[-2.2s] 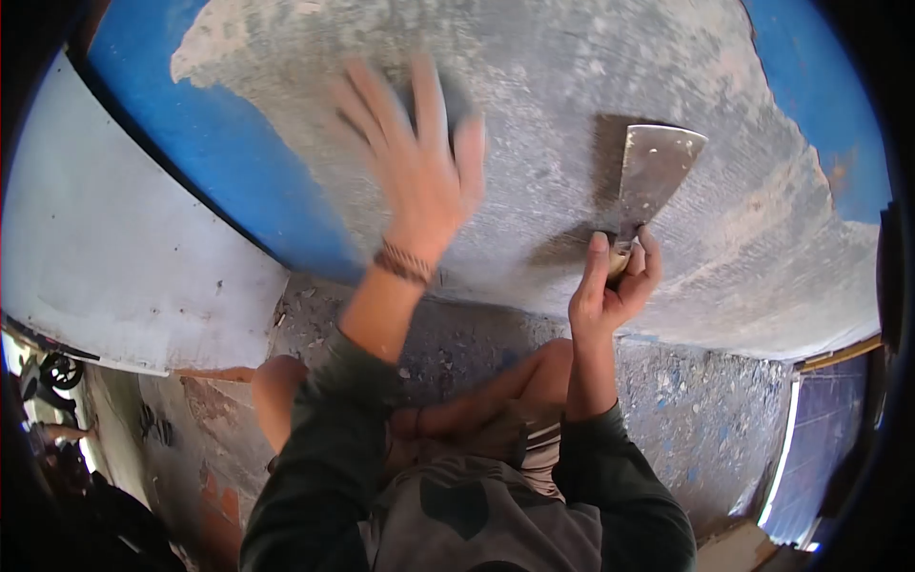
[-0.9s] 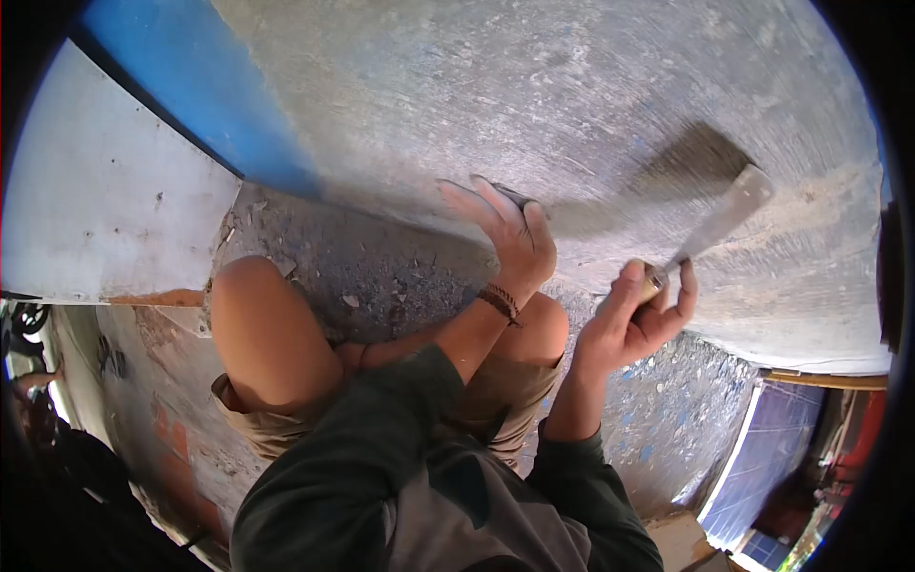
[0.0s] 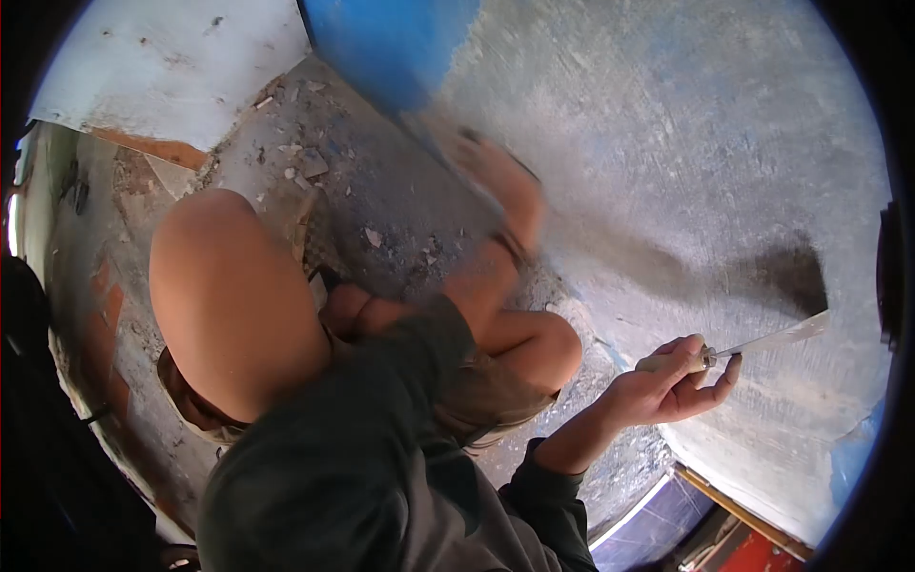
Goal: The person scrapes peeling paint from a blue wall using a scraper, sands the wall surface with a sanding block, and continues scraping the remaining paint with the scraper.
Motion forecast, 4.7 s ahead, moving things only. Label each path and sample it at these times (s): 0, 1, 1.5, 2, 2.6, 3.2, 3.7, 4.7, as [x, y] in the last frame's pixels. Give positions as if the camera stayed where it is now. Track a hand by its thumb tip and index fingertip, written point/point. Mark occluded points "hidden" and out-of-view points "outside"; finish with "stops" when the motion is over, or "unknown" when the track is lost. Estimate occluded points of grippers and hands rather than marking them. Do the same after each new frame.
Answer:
metal scraper with wooden handle: [743, 347] [733, 264] [685, 149] [710, 172] [693, 175] [665, 191] [652, 208] [582, 178]
flat dark sanding block: [502, 159] [458, 143] [440, 126] [443, 131] [513, 206] [473, 175] [457, 160] [430, 135]
left hand: [509, 146]/[473, 137] [457, 130]/[440, 132] [443, 117]/[441, 121] [440, 128]/[441, 137] [487, 178]/[497, 178] [469, 151]/[457, 160] [485, 156]/[472, 146] [500, 175]/[487, 173]
right hand: [695, 339]/[730, 350] [647, 262]/[724, 261] [607, 209]/[674, 198] [648, 220]/[699, 221] [636, 221]/[690, 218] [602, 245]/[654, 233] [581, 269]/[637, 255] [539, 262]/[592, 224]

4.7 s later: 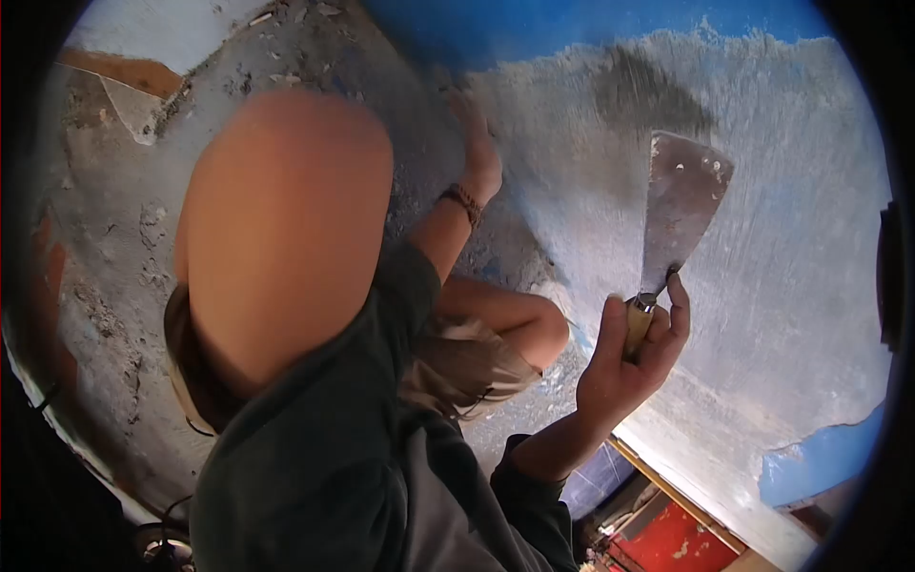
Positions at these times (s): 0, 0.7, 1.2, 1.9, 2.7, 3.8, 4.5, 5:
metal scraper with wooden handle: [672, 236] [731, 305] [713, 266] [587, 195] [327, 86] [584, 176] [766, 123] [608, 186]
flat dark sanding block: [462, 97] [496, 96] [572, 151] [467, 116] stops
left hand: [534, 162]/[509, 150] [573, 154]/[522, 120] [628, 199]/[565, 129] [467, 104]/[474, 112] [331, 28]/[366, 43] [628, 131]/[632, 161] [820, 106]/[792, 129] [707, 171]/[672, 171]
right hand: [616, 296]/[667, 276] [663, 361]/[711, 337] [657, 328]/[681, 304] [552, 250]/[582, 225] [603, 359]/[556, 315] [720, 432]/[737, 395] [514, 551]/[504, 546] [315, 242]/[317, 218]

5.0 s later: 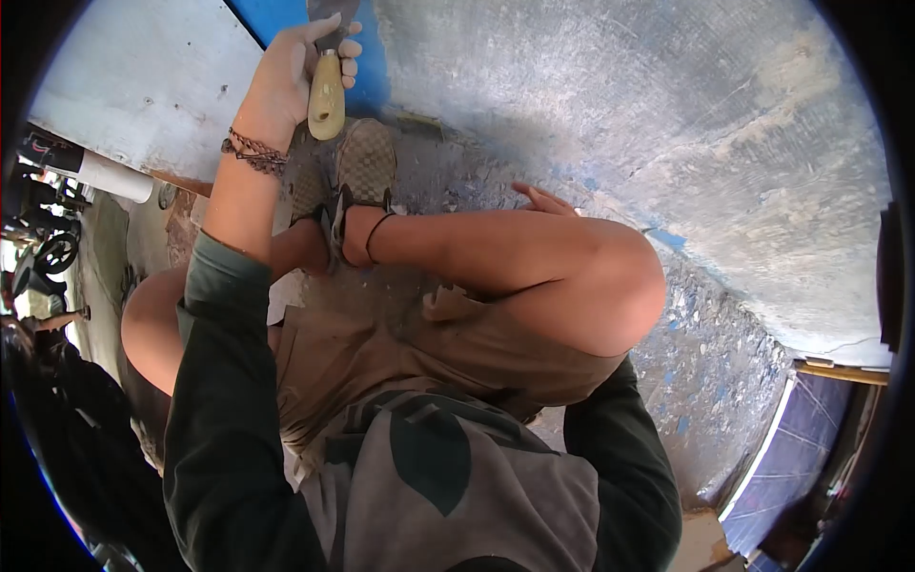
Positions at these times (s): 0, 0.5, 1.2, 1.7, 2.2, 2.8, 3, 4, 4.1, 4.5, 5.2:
metal scraper with wooden handle: [329, 60] [279, 61] outside hidden outside outside outside hidden hidden hidden outside
left hand: [337, 17]/[356, 28] outside/[314, 10] outside unknown
right hand: [364, 255]/[364, 243] [590, 234]/[587, 214] unknown

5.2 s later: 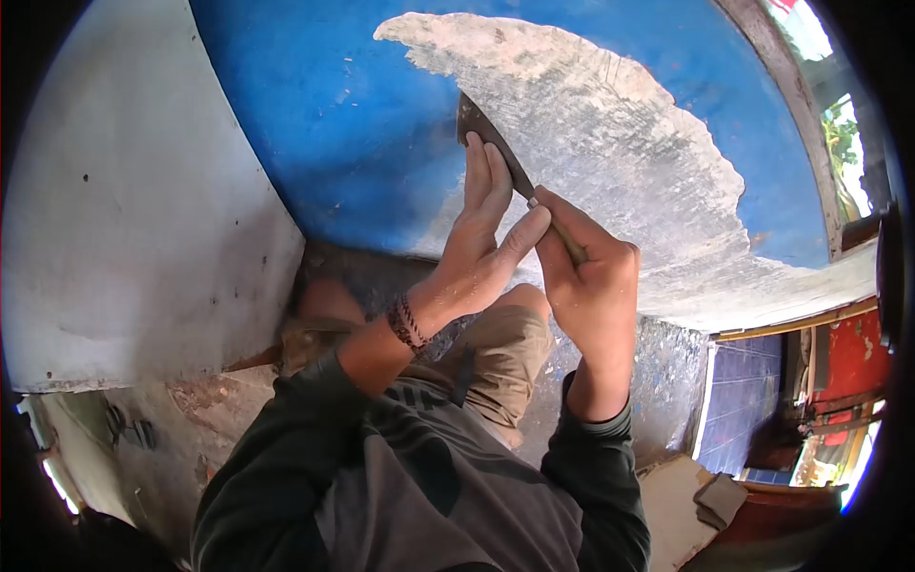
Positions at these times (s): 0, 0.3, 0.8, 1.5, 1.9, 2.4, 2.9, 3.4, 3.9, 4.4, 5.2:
metal scraper with wooden handle: [512, 169] [529, 175] [522, 156] [522, 132] [530, 139] [500, 128] [491, 78] [486, 72] [458, 88] [467, 97] [459, 108]
left hand: [546, 217]/[499, 147] [544, 228]/[505, 153] [536, 206]/[496, 132] [526, 171]/[489, 110] [532, 184]/[487, 119] [509, 169]/[477, 118] [488, 120]/[497, 90] [491, 131]/[499, 87] [482, 148]/[514, 111] [509, 152]/[508, 104] [483, 165]/[499, 111]
right hand: [554, 226]/[555, 194] [565, 243]/[564, 208] [564, 215]/[564, 186] [571, 185]/[573, 152] [583, 192]/[579, 164] [566, 156]/[560, 145] [669, 60]/[609, 117] [658, 17]/[593, 77] [550, 27]/[525, 86] [562, 51]/[538, 102] [547, 115]/[526, 141]

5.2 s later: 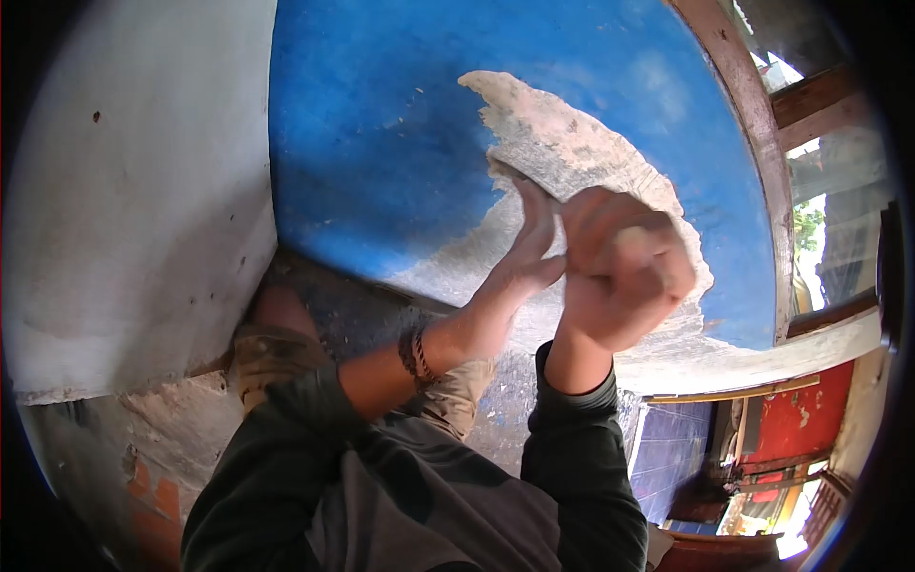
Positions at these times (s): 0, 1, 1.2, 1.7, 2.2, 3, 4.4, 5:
metal scraper with wooden handle: [540, 194] [558, 214] [561, 215] [564, 171] [565, 159] [561, 180] [560, 201] [571, 207]
left hand: [547, 252]/[547, 191] [559, 273]/[536, 194] [560, 272]/[540, 194] [549, 244]/[537, 179] [542, 236]/[528, 160] [539, 244]/[528, 166] [543, 256]/[536, 185] unknown
right hand: [636, 245]/[608, 255] [658, 282]/[624, 288] [663, 296]/[628, 301] [697, 210]/[657, 230] [669, 170]/[624, 190] [685, 210]/[643, 248] [670, 255]/[636, 264] [666, 253]/[629, 266]

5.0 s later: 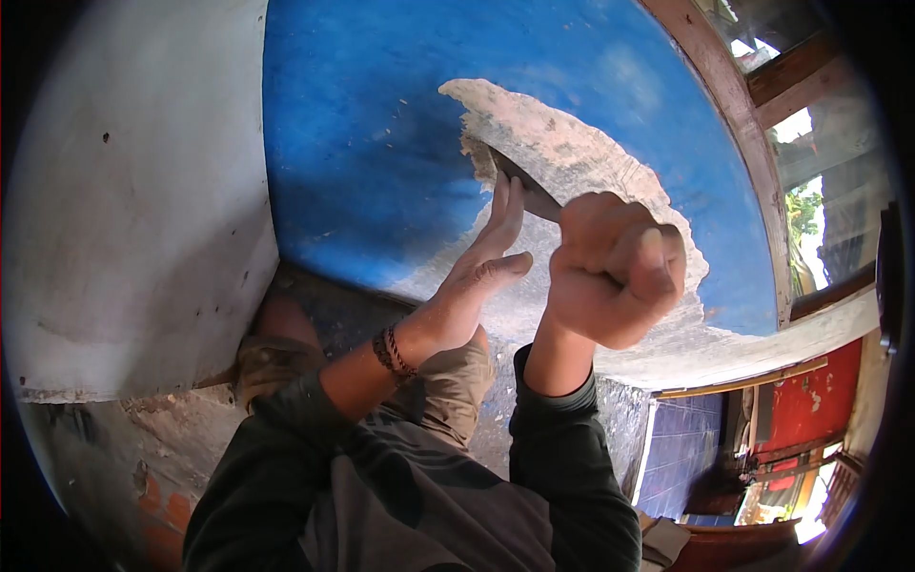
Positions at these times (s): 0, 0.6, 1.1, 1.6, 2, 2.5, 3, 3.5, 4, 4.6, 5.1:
metal scraper with wooden handle: [539, 199] [528, 202] [536, 206] [478, 238] [486, 224] [496, 202] [476, 212] [472, 229] [512, 220] stops
right hand: [636, 235]/[602, 252] [639, 229]/[608, 241] [651, 236]/[616, 256] [525, 318]/[511, 291] [471, 271]/[470, 235] [472, 250]/[475, 216] [449, 264]/[449, 233] [455, 273]/[451, 244] [490, 267]/[480, 240] [490, 267]/[478, 245] [498, 265]/[482, 237]

